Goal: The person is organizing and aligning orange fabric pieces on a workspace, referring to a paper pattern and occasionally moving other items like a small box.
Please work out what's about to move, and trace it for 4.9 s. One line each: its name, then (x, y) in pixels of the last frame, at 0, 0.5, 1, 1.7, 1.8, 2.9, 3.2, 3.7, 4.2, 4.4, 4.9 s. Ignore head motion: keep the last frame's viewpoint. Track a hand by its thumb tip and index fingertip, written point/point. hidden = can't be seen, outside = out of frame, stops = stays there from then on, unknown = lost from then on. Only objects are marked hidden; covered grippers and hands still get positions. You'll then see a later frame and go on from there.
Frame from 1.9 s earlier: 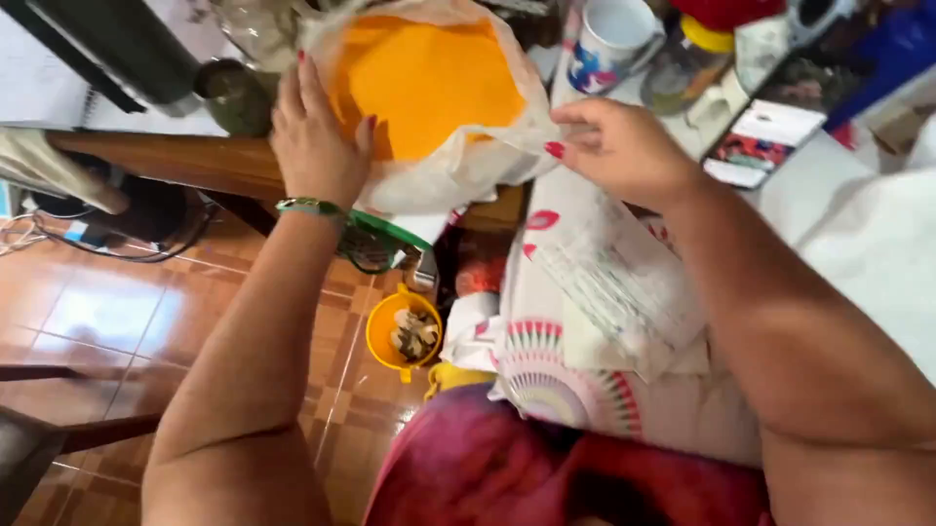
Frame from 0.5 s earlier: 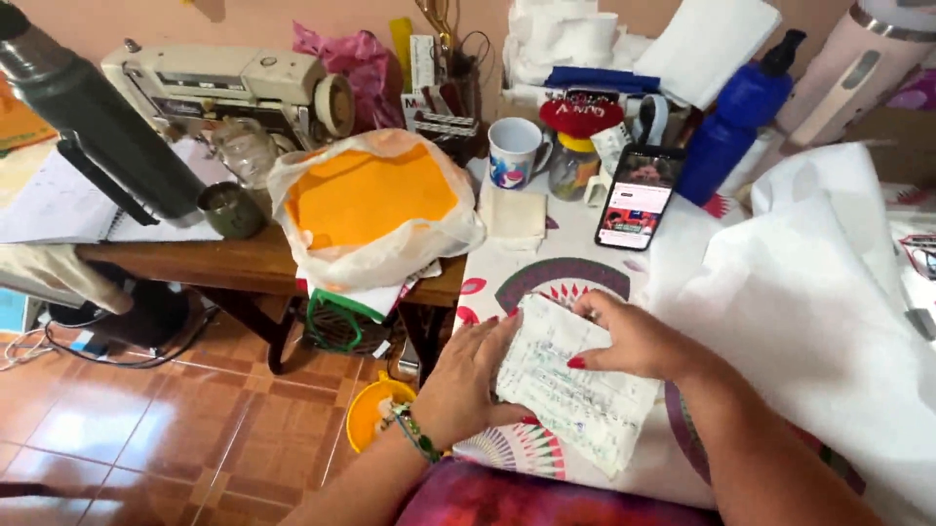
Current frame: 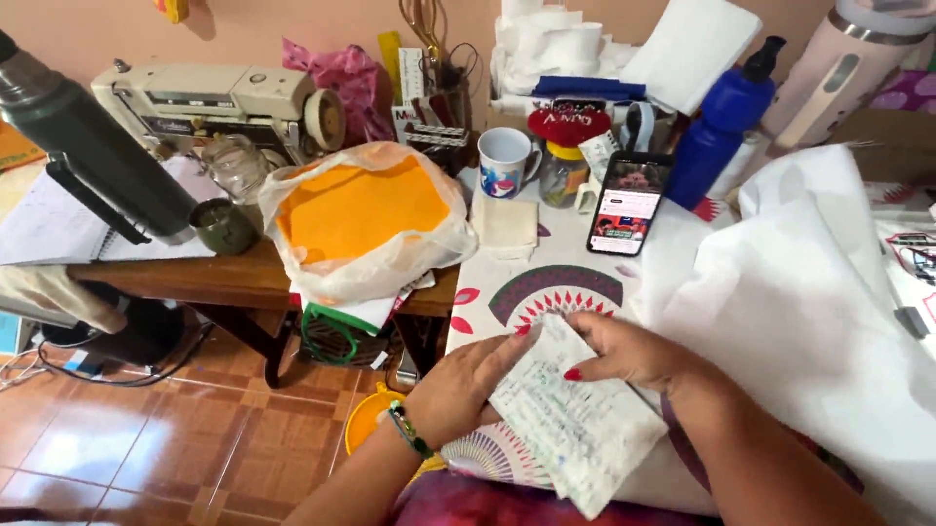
handwritten paper pattern: (575, 413) (556, 272) (554, 169) (565, 173) stops
orange fabric piece: hidden hidden hidden hidden hidden hidden hidden (364, 198) (381, 225) (466, 358) (582, 437)
left hand: (505, 410)/(527, 332) (548, 279)/(535, 264) (532, 173)/(528, 152) (518, 182)/(501, 139) (518, 205)/(505, 170) (362, 203)/(327, 175) (372, 206)/(338, 179) (354, 200)/(343, 170) (378, 172)/(392, 154) (484, 309)/(495, 281) (565, 425)/(589, 402)
right hand: (566, 377)/(548, 340) (595, 292)/(598, 266) (584, 305)/(589, 276) (581, 309)/(579, 284) (578, 311)/(573, 289) (578, 320)/(570, 312) (578, 320)/(570, 313) (576, 322)/(569, 312) (577, 317)/(583, 261) (544, 422)/(619, 276) (618, 417)/(619, 393)

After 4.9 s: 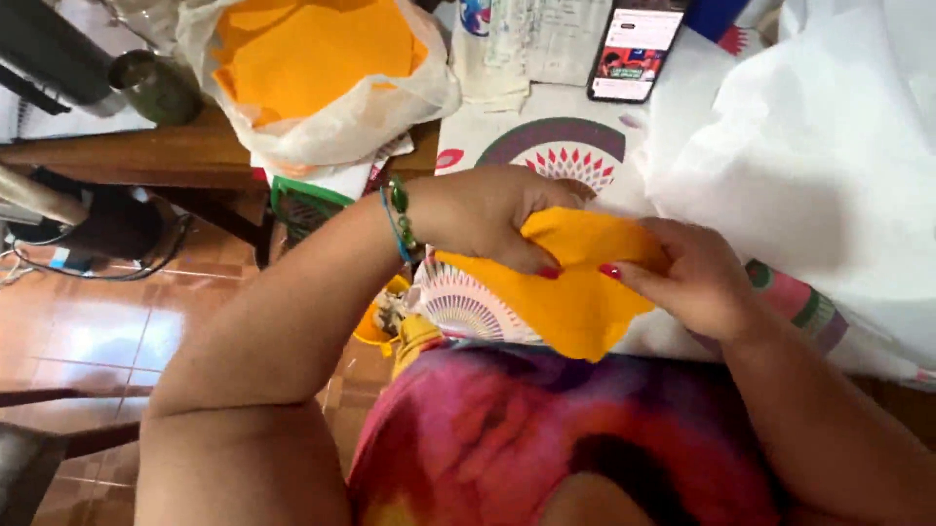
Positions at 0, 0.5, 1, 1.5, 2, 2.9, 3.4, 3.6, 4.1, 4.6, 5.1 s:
orange fabric piece: (573, 289) (551, 422) (554, 423) (547, 405) (561, 336) (557, 254) (515, 282) (515, 288) (529, 307) (539, 299) (557, 268)
orange fabric piece: hidden hidden hidden hidden hidden hidden hidden hidden hidden (552, 272) (582, 85)
left hand: (555, 275)/(583, 251) (438, 479)/(448, 485) (456, 431)/(489, 435) (464, 435)/(492, 436) (461, 299)/(484, 274) (484, 219)/(470, 192) (468, 242)/(467, 183) (460, 251)/(461, 182) (472, 238)/(464, 175) (478, 247)/(463, 177) (482, 242)/(458, 180)
right hand: (611, 269)/(614, 246) (640, 492)/(684, 497) (661, 469)/(655, 435) (653, 443)/(633, 433) (667, 312)/(646, 262) (615, 227)/(615, 185) (577, 333)/(552, 312) (571, 396)/(548, 344) (552, 278)/(555, 268) (586, 242)/(591, 242) (637, 88)/(646, 80)

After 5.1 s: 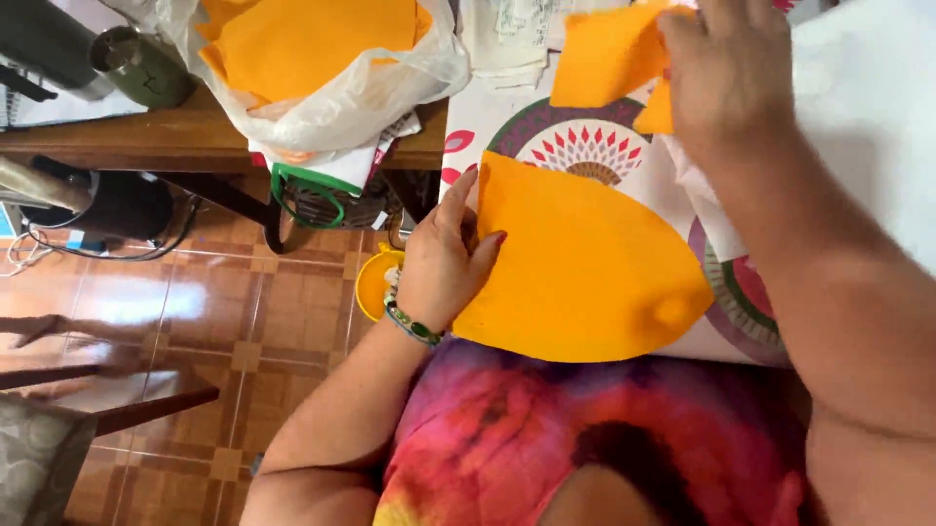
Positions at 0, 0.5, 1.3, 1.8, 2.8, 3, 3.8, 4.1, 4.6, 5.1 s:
orange fabric piece: (582, 266) (566, 270) (571, 300) (555, 296) (556, 301) (562, 305) (683, 224) (656, 227) (647, 221) (648, 237)
orange fabric piece: (614, 58) (607, 76) stops
left hand: (500, 237)/(473, 170) (508, 182)/(508, 155) (513, 240)/(501, 228) (534, 194)/(552, 198) (528, 214)/(545, 197) (543, 213)/(555, 184) (526, 219)/(535, 221) (524, 209)/(513, 210) (524, 213)/(508, 209) (517, 238)/(500, 169)
right hand: (678, 61)/(689, 52) (608, 222)/(609, 183) (558, 210)/(564, 202) (559, 201)/(561, 194) (549, 214)/(563, 196) (562, 211)/(581, 198) (788, 109)/(835, 98) (817, 101)/(867, 97) (809, 87)/(851, 82) (754, 141)/(777, 112)

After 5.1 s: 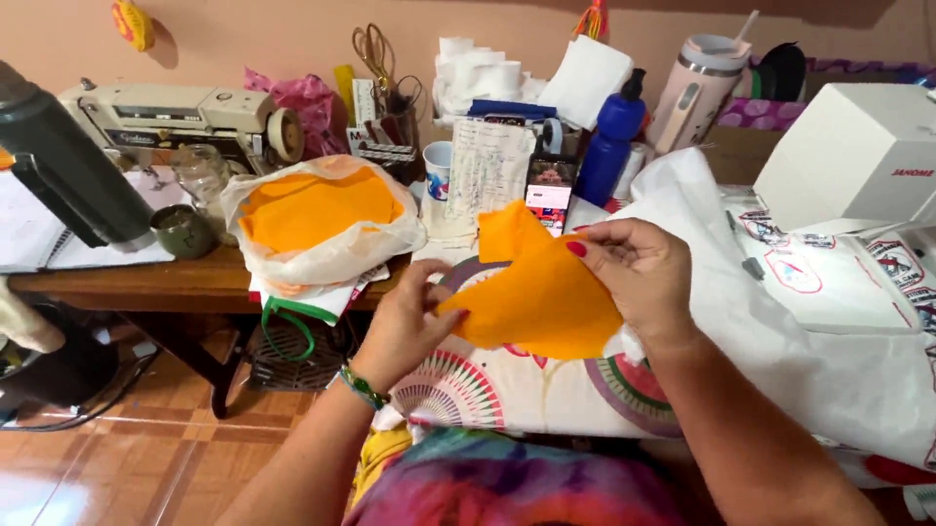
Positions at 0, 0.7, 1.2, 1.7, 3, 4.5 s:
orange fabric piece: (538, 304) (511, 342) (489, 349) (496, 357) stops
left hand: (462, 315)/(451, 272) (469, 289)/(458, 283) (441, 287)/(430, 284) (441, 294)/(433, 292) (501, 368)/(483, 310) (283, 213)/(260, 225)
right hand: (574, 245)/(581, 233) (555, 347)/(550, 348) (559, 334)/(561, 341) (552, 328)/(553, 333) (518, 367)/(508, 324) (535, 392)/(533, 326)

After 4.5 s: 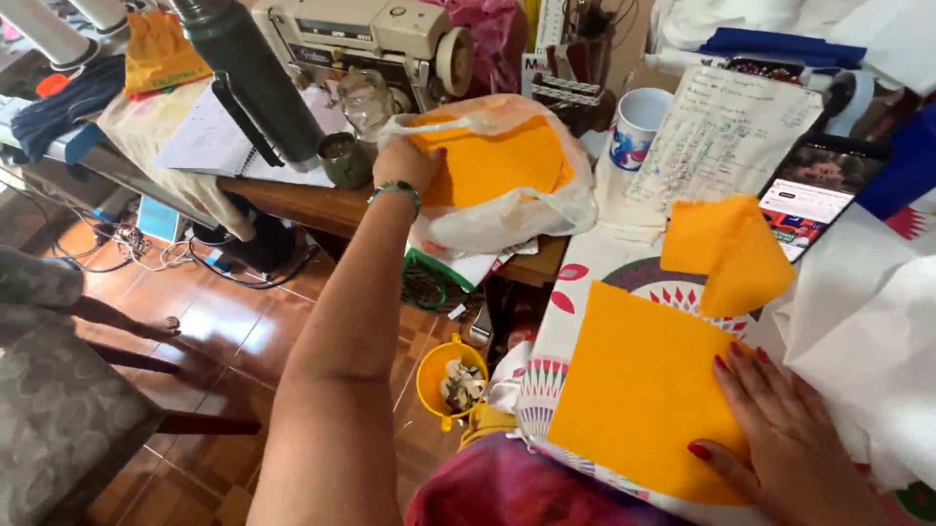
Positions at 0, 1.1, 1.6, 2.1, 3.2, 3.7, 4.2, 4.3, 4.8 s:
orange fabric piece: (490, 161) (491, 157) (489, 146) (456, 267) (671, 418) (659, 399) (665, 389) stops
left hand: (442, 150)/(417, 159) (420, 128)/(425, 134) (425, 116)/(425, 112) (636, 259)/(640, 210) (614, 324)/(585, 329) (607, 307)/(576, 314) (607, 305)/(576, 314) (606, 306)/(581, 312) (605, 305)/(584, 308)
right hand: (697, 445)/(719, 364) (699, 446)/(720, 367) (718, 427)/(736, 354) (691, 487)/(710, 348) (762, 411)/(770, 374) (752, 396)/(761, 369) (757, 386)/(772, 372) (759, 384)/(771, 371) (765, 381)/(776, 370)

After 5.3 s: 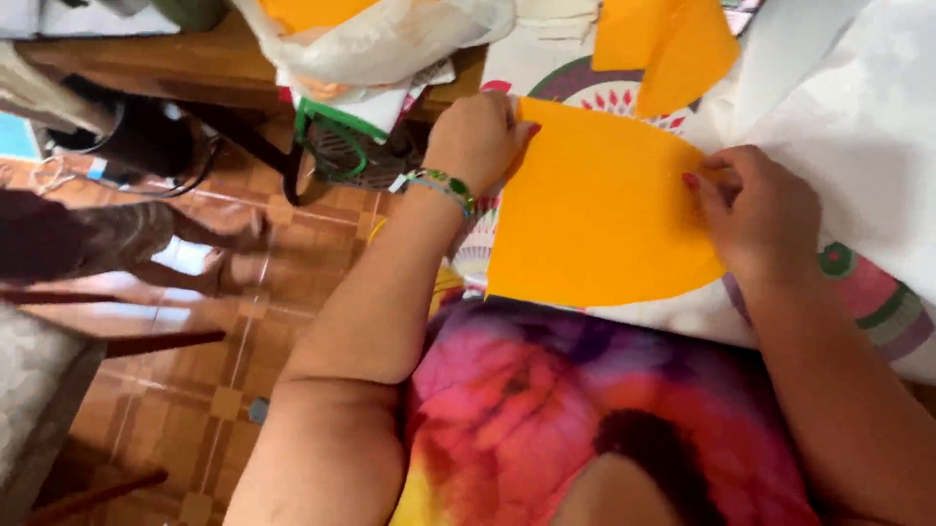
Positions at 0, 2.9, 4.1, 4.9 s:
orange fabric piece: (597, 207) (562, 218) stops
left hand: (534, 127)/(502, 139) outside outside outside
right hand: (696, 180)/(715, 169) (702, 210)/(705, 191) (518, 247)/(531, 159) (523, 236)/(539, 148)

